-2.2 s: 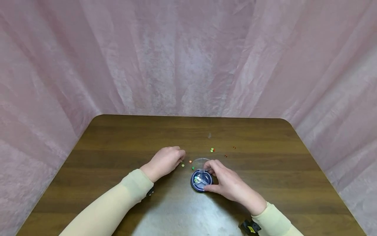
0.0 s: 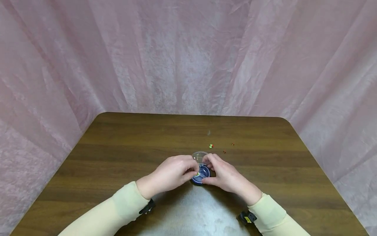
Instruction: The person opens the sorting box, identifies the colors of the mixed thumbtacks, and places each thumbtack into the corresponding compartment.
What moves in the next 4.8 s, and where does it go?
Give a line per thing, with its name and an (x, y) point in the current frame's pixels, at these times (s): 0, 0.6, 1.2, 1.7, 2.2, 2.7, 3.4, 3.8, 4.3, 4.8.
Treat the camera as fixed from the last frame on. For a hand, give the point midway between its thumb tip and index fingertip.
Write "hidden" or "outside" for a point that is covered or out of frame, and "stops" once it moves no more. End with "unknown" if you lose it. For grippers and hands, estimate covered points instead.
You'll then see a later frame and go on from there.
green thumbtack: hidden hidden hidden (182, 160) hidden hidden (184, 144) (172, 141) (173, 147) (198, 174)
left hand: (195, 174) (196, 176) (190, 169) (179, 160) (181, 159) (180, 159) (183, 146) (173, 143) (174, 149) (196, 174)

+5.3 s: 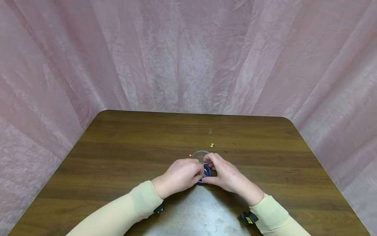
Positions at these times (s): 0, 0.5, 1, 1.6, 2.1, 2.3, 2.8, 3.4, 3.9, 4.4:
green thumbtack: (192, 161) (192, 161) (192, 161) (192, 161) (192, 161) (192, 161) (192, 161) (192, 161) (187, 161) (190, 151)
left hand: (197, 176) (197, 177) (193, 170) (188, 161) (191, 162) (189, 162) (185, 161) (185, 158) (185, 159) (186, 151)

